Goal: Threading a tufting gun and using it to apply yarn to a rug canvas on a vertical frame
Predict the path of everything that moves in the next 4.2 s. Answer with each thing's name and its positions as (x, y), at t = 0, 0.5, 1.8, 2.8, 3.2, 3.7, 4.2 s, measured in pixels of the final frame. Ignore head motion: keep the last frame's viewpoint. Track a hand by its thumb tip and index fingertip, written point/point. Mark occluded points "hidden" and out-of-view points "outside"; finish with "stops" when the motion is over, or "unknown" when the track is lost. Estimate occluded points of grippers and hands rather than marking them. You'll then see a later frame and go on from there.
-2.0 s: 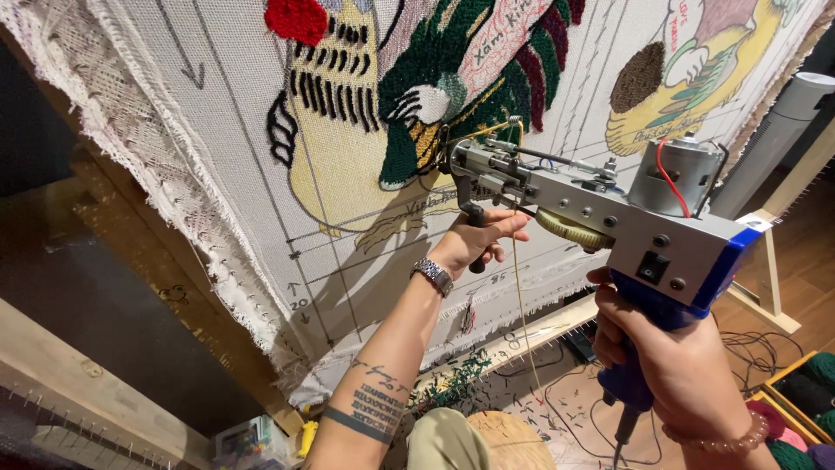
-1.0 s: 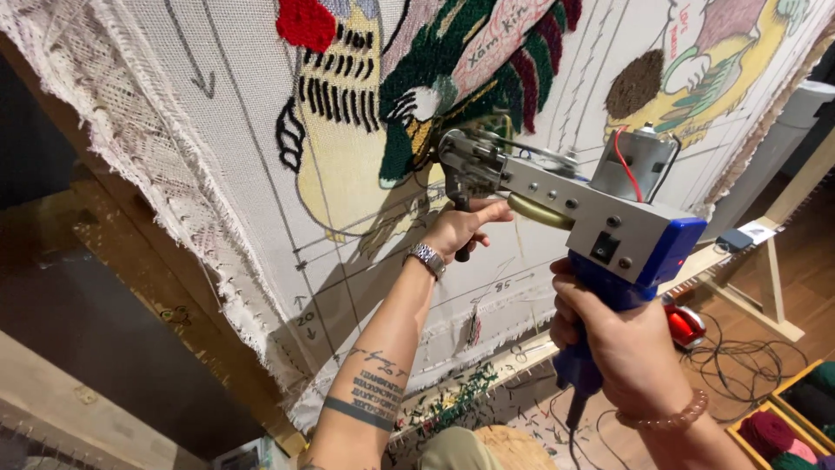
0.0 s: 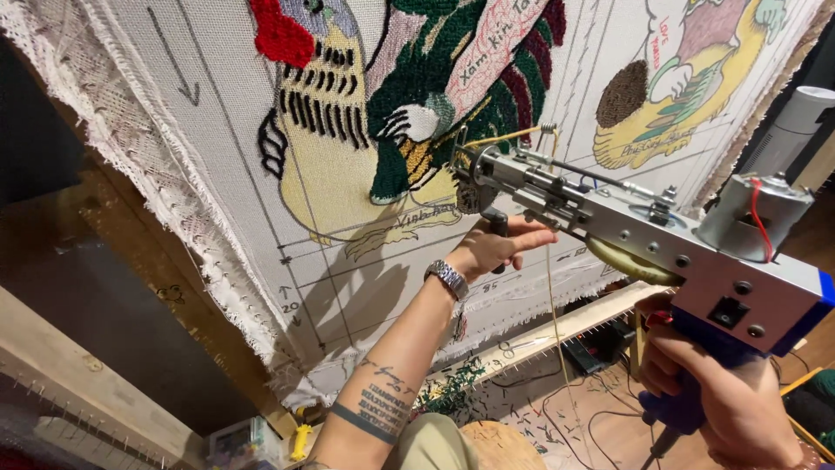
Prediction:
silver and blue tufting gun: (665, 251) (527, 311) (445, 375) (437, 368) (439, 359) (535, 369) (597, 383)
yellow yarn strand: (551, 281) (398, 260) (334, 356) (332, 353) (335, 348) (404, 316) (455, 307)
left hand: (549, 238)/(556, 238) (440, 311)/(453, 318) (385, 389)/(392, 419) (380, 390)/(396, 398) (380, 386)/(409, 384) (453, 372)/(465, 376) (503, 373)/(490, 395)
right hand: (653, 331)/(658, 339) (642, 308)/(567, 306) (442, 172)/(443, 177) (436, 216)/(437, 179) (552, 349)/(498, 358) (563, 420)/(572, 424) (622, 441)/(613, 448)

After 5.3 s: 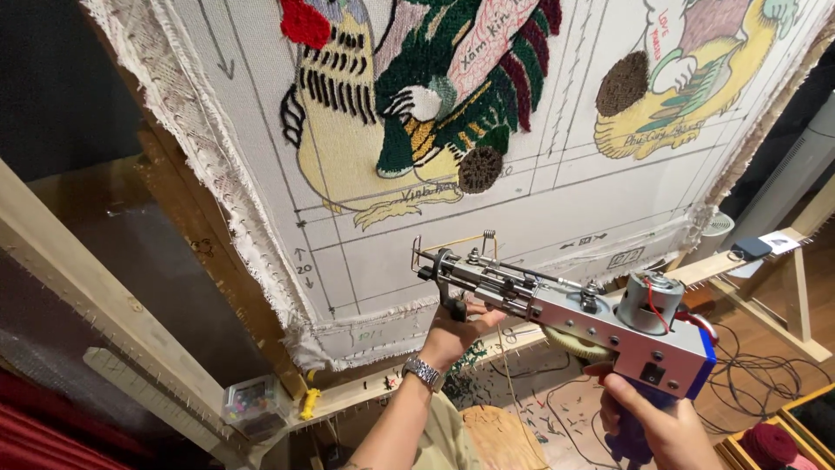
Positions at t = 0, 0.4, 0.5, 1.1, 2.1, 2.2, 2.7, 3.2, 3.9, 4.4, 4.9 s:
silver and blue tufting gun: (598, 325) (594, 316) (595, 312) (573, 248) (556, 230) (552, 230) (549, 230) (531, 219) (492, 214) (504, 217) (552, 236)
yellow yarn strand: (501, 342) (495, 346) (499, 347) (501, 285) (492, 278) (489, 279) (487, 280) (481, 273) (470, 256) (459, 143) (494, 271)
left hand: (503, 316)/(499, 320) (502, 318)/(501, 312) (505, 315)/(503, 309) (495, 244)/(493, 237) (481, 235)/(482, 228) (480, 234)/(481, 228) (479, 235)/(480, 229) (472, 227)/(474, 224) (451, 207)/(450, 208) (459, 206)/(459, 207) (495, 225)/(495, 230)
right hand: (610, 376)/(595, 379) (609, 367)/(605, 383) (612, 367)/(595, 368) (573, 316)/(565, 303) (548, 290)/(543, 279) (545, 289)/(540, 280) (542, 293)/(537, 279) (523, 276)/(522, 269) (472, 262)/(476, 271) (486, 264)/(489, 251) (539, 283)/(541, 279)

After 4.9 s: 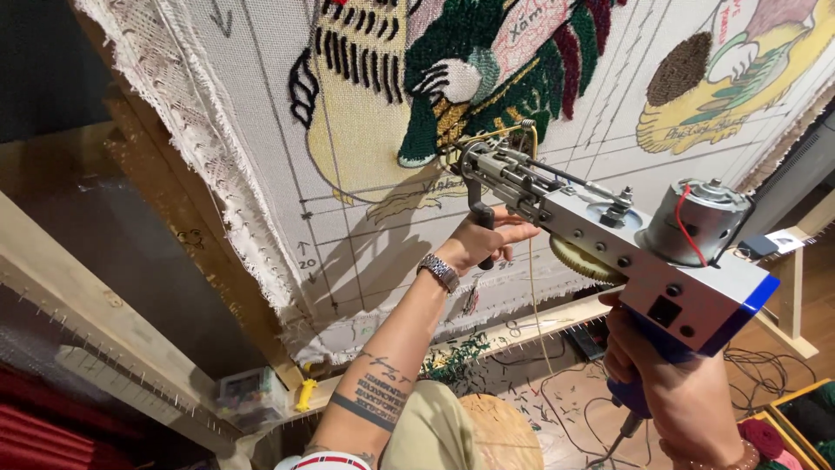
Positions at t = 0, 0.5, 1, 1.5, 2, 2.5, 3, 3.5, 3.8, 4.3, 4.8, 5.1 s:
silver and blue tufting gun: (616, 251) (652, 255) (693, 266) (645, 235) (622, 226) (632, 228) (624, 224) (628, 227) (621, 225) (586, 211) (556, 208) (557, 214)
yellow yarn strand: (532, 281) (568, 288) (571, 301) (539, 294) (524, 294) (531, 287) (528, 286) (529, 285) (528, 286) (514, 274) (502, 261) (500, 265)
left hand: (539, 230)/(533, 233) (561, 237)/(527, 226) (575, 247)/(585, 242) (546, 249)/(552, 249) (533, 252)/(534, 252) (531, 239)/(542, 232) (528, 239)/(539, 233) (529, 242)/(539, 234) (526, 240)/(536, 232) (514, 217)/(519, 218) (498, 208)/(502, 208) (498, 217)/(501, 216)
right hand: (610, 313)/(607, 305) (646, 327)/(642, 316) (689, 344)/(674, 336) (651, 316)/(637, 302) (628, 305)/(620, 294) (635, 306)/(621, 292) (630, 299)/(618, 290) (634, 300)/(618, 292) (630, 299)/(615, 292) (590, 288)/(586, 271) (549, 279)/(547, 259) (551, 290)/(546, 269)

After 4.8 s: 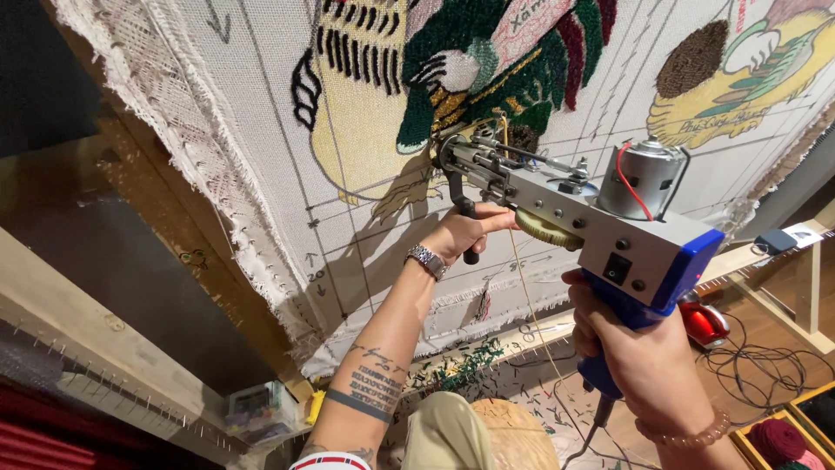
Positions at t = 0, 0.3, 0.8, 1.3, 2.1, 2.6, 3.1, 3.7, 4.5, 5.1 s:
silver and blue tufting gun: (581, 219) (582, 226) (626, 259) (637, 263) (640, 267) (600, 235) (562, 220) (570, 213) (641, 262) (680, 271)
yellow yarn strand: (521, 274) (519, 278) (545, 300) (554, 303) (554, 306) (538, 290) (524, 271) (500, 119) (579, 298) (576, 299)
left hand: (516, 218)/(519, 217) (515, 228)/(517, 225) (540, 250)/(534, 251) (547, 253)/(524, 251) (546, 256)/(529, 251) (524, 230)/(525, 232) (500, 212)/(492, 226) (504, 206)/(508, 205) (557, 246)/(525, 231) (567, 253)/(576, 254)
right hand: (579, 300)/(575, 277) (582, 312)/(574, 287) (625, 343)/(604, 323) (637, 350)/(614, 329) (645, 352)/(621, 332) (601, 321)/(590, 304) (560, 296)/(555, 282) (565, 283)/(564, 268) (653, 335)/(634, 317) (689, 359)/(670, 339)

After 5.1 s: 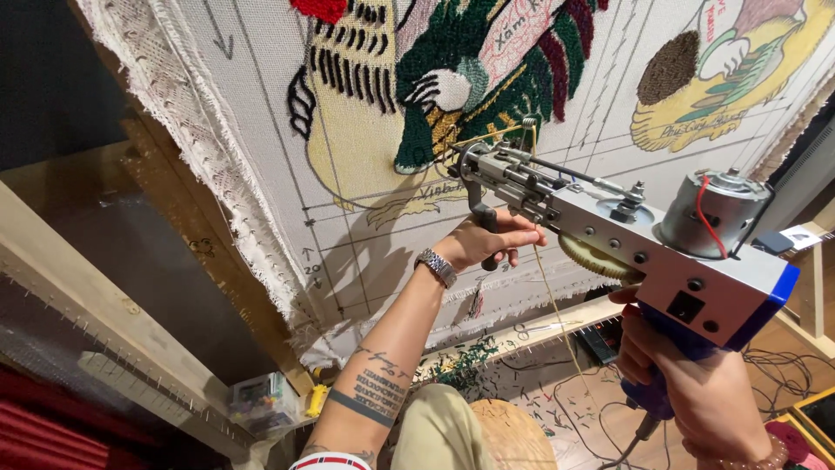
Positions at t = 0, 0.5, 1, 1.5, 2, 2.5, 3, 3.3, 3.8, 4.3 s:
silver and blue tufting gun: (629, 248) (632, 241) (605, 231) (578, 218) (540, 195) (552, 200) (602, 240) (615, 252) (669, 257) (632, 254)
yellow yarn strand: (545, 281) (533, 285) (524, 287) (517, 276) (504, 255) (490, 124) (576, 293) (576, 297) (578, 288) (580, 298)
left hand: (536, 237)/(546, 240) (533, 242)/(544, 237) (522, 245)/(531, 242) (513, 231)/(520, 224) (493, 203)/(493, 203) (497, 203)/(501, 202) (532, 229)/(528, 241) (542, 239)/(538, 251) (565, 237)/(575, 238) (547, 239)/(532, 253)
right hand: (627, 320)/(614, 306) (632, 321)/(610, 297) (603, 304)/(587, 289) (579, 288)/(566, 273) (532, 258)/(536, 240) (544, 266)/(536, 253) (597, 308)/(586, 288) (616, 320)/(602, 300) (662, 328)/(644, 312) (640, 325)/(624, 309)

